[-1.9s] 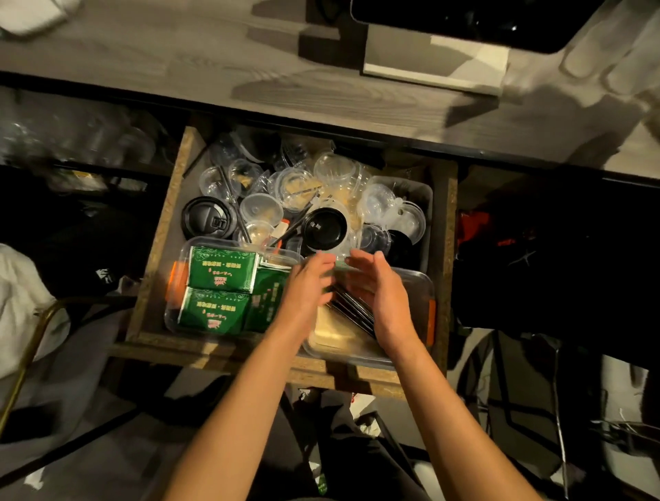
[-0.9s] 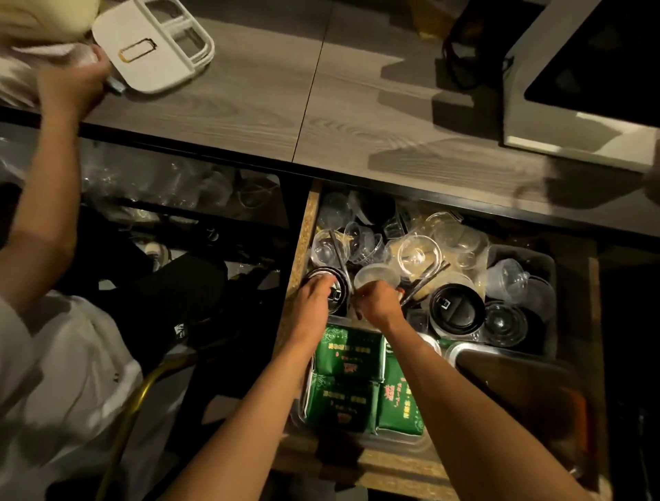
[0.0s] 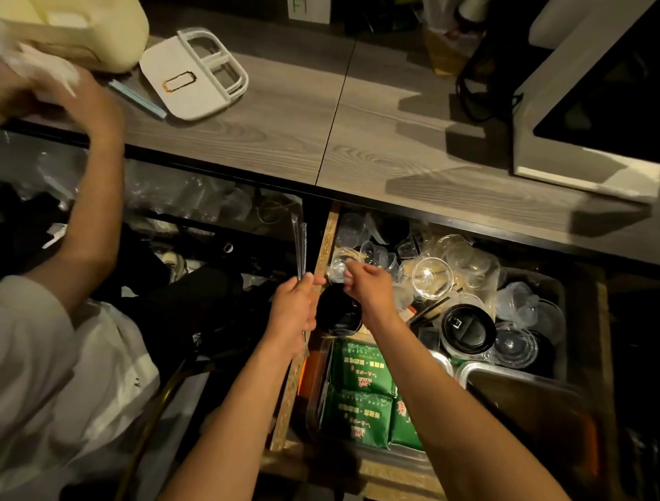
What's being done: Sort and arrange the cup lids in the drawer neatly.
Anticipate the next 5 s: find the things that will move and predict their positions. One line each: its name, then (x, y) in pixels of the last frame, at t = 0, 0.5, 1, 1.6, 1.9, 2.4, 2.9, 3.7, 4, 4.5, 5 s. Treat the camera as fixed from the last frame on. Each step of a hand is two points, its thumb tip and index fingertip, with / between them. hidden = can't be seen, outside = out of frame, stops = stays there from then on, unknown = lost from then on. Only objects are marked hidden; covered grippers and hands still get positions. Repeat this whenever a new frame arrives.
bundle of wrapped black straws: (301, 271) (309, 286) (362, 266) (402, 294) (406, 286) (399, 278) (409, 291) (423, 293) (419, 287) (416, 285) (411, 291)
left hand: (308, 274)/(323, 281) (320, 282)/(332, 284) (373, 261)/(387, 264) (416, 294)/(432, 304) (423, 284)/(428, 283) (418, 269)/(416, 267) (425, 287)/(434, 287) (432, 283)/(443, 282) (424, 272)/(437, 271) (433, 263)/(446, 291) (427, 282)/(433, 297)
right hand: (346, 261)/(342, 268) (343, 274)/(342, 272) (415, 303)/(397, 304) (486, 279)/(472, 286) (463, 270)/(453, 274) (450, 281)/(439, 282) (452, 288)/(450, 287) (513, 284)/(511, 274) (472, 321)/(473, 311) (488, 289)/(450, 284) (462, 271)/(471, 259)

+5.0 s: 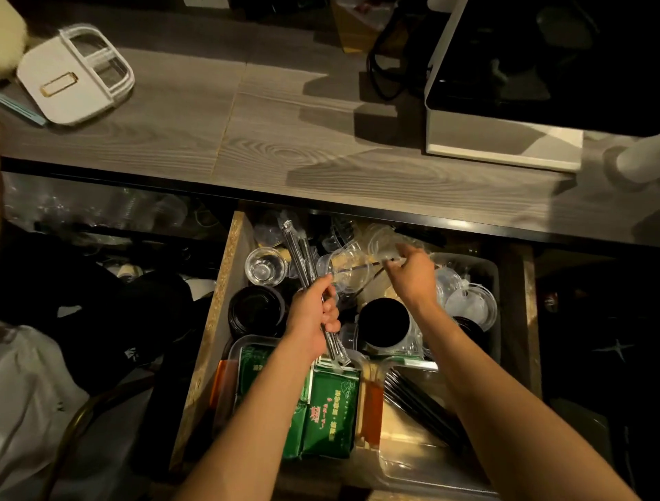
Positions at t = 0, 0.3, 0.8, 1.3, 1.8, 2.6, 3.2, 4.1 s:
bundle of wrapped black straws: (313, 289) (321, 299) (331, 300) (314, 318) (278, 296) (296, 275) (307, 272) (298, 270)
left hand: (332, 278)/(334, 294) (336, 284)/(352, 292) (339, 274)/(363, 266) (344, 294)/(358, 332) (295, 286)/(310, 291) (310, 272)/(322, 270) (323, 261)/(333, 265) (315, 263)/(326, 266)
right hand: (383, 262)/(396, 247) (399, 252)/(396, 249) (419, 308)/(420, 295) (394, 315)/(361, 314) (354, 256)/(350, 247) (353, 266)/(351, 274) (364, 265)/(359, 268) (353, 255)/(346, 263)

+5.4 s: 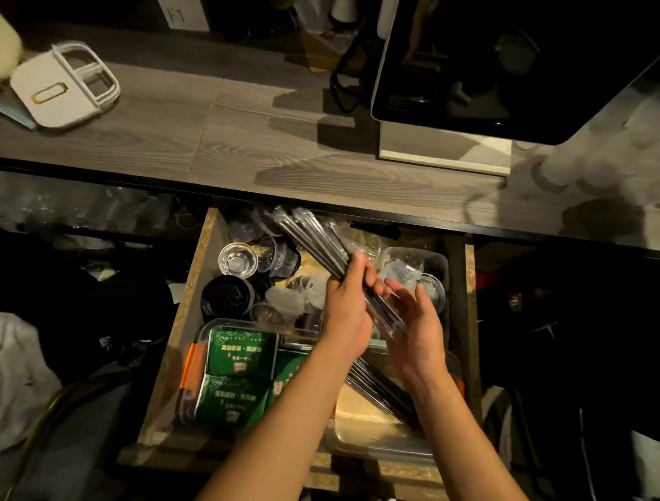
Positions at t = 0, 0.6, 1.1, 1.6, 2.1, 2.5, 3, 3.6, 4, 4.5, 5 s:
bundle of wrapped black straws: (338, 269) (371, 352) (359, 386) (367, 401) (370, 348) (373, 316) (404, 371) (389, 382) (377, 375) (372, 377) (373, 381)
left hand: (362, 252)/(373, 270) (385, 373)/(375, 373) (359, 439)/(351, 418) (383, 454)/(375, 454) (425, 367)/(419, 381) (471, 375)/(483, 443) (456, 439)/(456, 455) (392, 358)/(405, 359) (362, 349)/(377, 352) (369, 367)/(368, 376) (364, 363)/(376, 369)
right hand: (417, 286)/(385, 284) (375, 309)/(372, 303) (394, 333)/(392, 322) (417, 353)/(391, 371) (478, 372)/(430, 359) (508, 389)/(449, 379) (463, 376)/(451, 377) (395, 385)/(391, 390) (399, 411)/(406, 415) (384, 401)/(395, 395) (400, 376)/(390, 381)

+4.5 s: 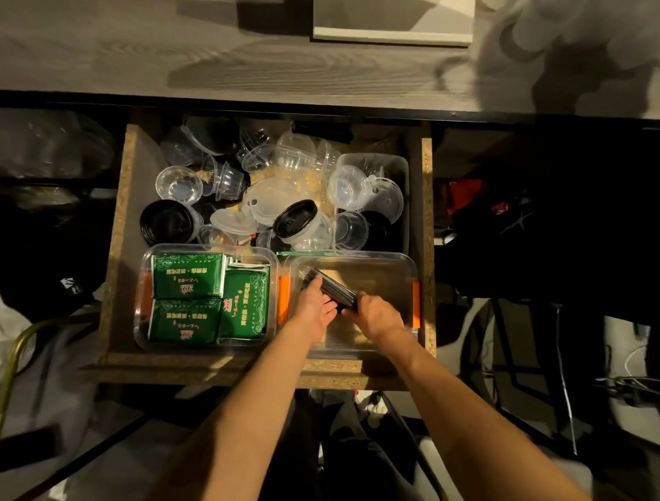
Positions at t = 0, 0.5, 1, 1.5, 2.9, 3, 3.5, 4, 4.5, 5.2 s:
black cup lid: (295, 219) (295, 219) (295, 219) (295, 224) (310, 170) (323, 158) (259, 191) (241, 174) (310, 178) (368, 188)
translucent white cup lid: (307, 230) (307, 230) (307, 230) hidden (273, 181) (275, 175) (247, 194) (215, 183) (215, 176) (277, 206)
left hand: (323, 278)/(327, 289) (315, 273)/(332, 280) (248, 225)/(267, 224) (234, 193)/(244, 191) (246, 148)/(252, 151) (243, 160)/(231, 151) (182, 157)/(223, 170) (116, 146)/(152, 147) (134, 158)/(153, 152) (262, 192)/(253, 183)
right hand: (342, 310)/(356, 304) (352, 282)/(346, 289) (320, 218)/(311, 219) (292, 223)/(319, 206) (335, 151)/(330, 147) (354, 144)/(348, 139) (243, 174)/(248, 164) (246, 138)/(225, 129) (316, 162)/(327, 149) (370, 198)/(388, 191)

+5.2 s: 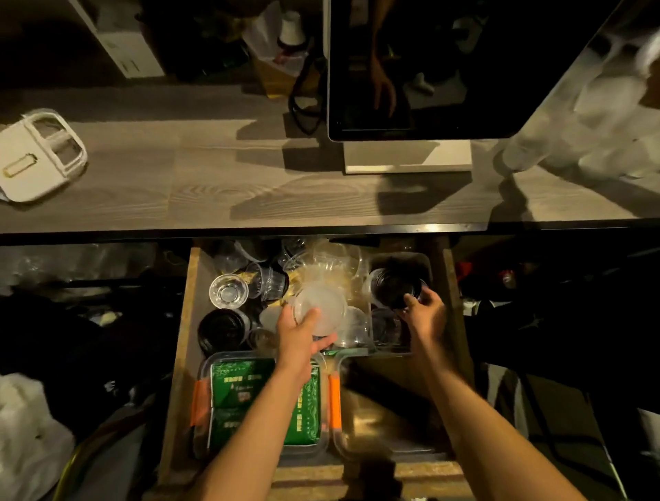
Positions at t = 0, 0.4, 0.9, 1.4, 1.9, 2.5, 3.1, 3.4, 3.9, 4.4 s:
black cup lid: (398, 286) (411, 289) stops
translucent white cup lid: (320, 308) (317, 311) (269, 308) (260, 314) (270, 324) (221, 318) (233, 314) (247, 310) (260, 314) (277, 323)
translucent cup lid: hidden hidden (314, 285) (311, 285) (266, 323) (212, 318) (224, 313) hidden hidden hidden
translucent cup lid: hidden hidden (250, 250) (250, 250) (250, 250) (250, 250) (246, 257) (245, 304) (257, 312) (277, 323)
left hand: (317, 307)/(306, 297) (313, 311)/(303, 301) (266, 309)/(253, 298) (254, 315)/(245, 298) (263, 318)/(258, 306) (216, 310)/(206, 304) (214, 307)/(215, 302) (220, 303)/(236, 301) (239, 307)/(243, 292) (257, 310)/(271, 297)
right hand: (404, 299)/(418, 290) (388, 315)/(396, 299) (312, 288)/(323, 269) (331, 286)/(323, 288) (286, 311)/(286, 297) (256, 273)/(262, 264) (253, 272)/(251, 267) (239, 318)/(237, 310) (252, 339)/(246, 328) (286, 307)/(290, 287)

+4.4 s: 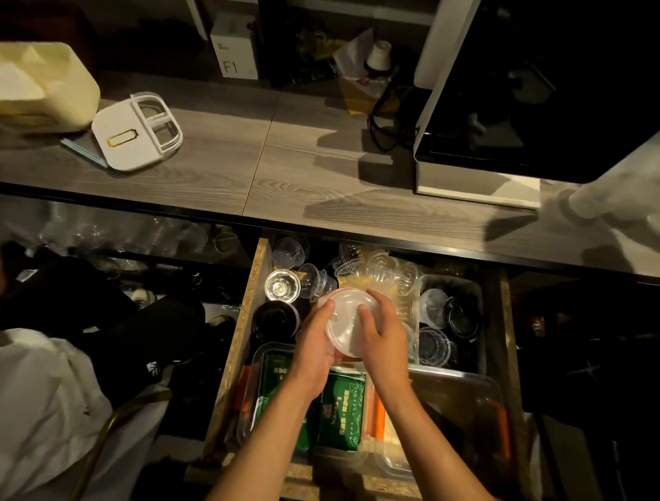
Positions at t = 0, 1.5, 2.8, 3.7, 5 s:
translucent white cup lid: (351, 321) (282, 331) (283, 336) (311, 325) (298, 336)
translucent cup lid: (351, 321) (282, 331) (283, 336) hidden hidden
clear plastic cup lid: hidden (328, 324) (331, 329) (327, 317) (304, 332)
left hand: (334, 305)/(346, 295) (280, 326)/(270, 314) (282, 328)/(275, 313) (280, 298)/(303, 301) (292, 321)/(288, 302)
right hand: (363, 307)/(366, 288) (340, 332)/(341, 316) (331, 342)/(330, 308) (338, 313)/(337, 294) (328, 334)/(334, 328)

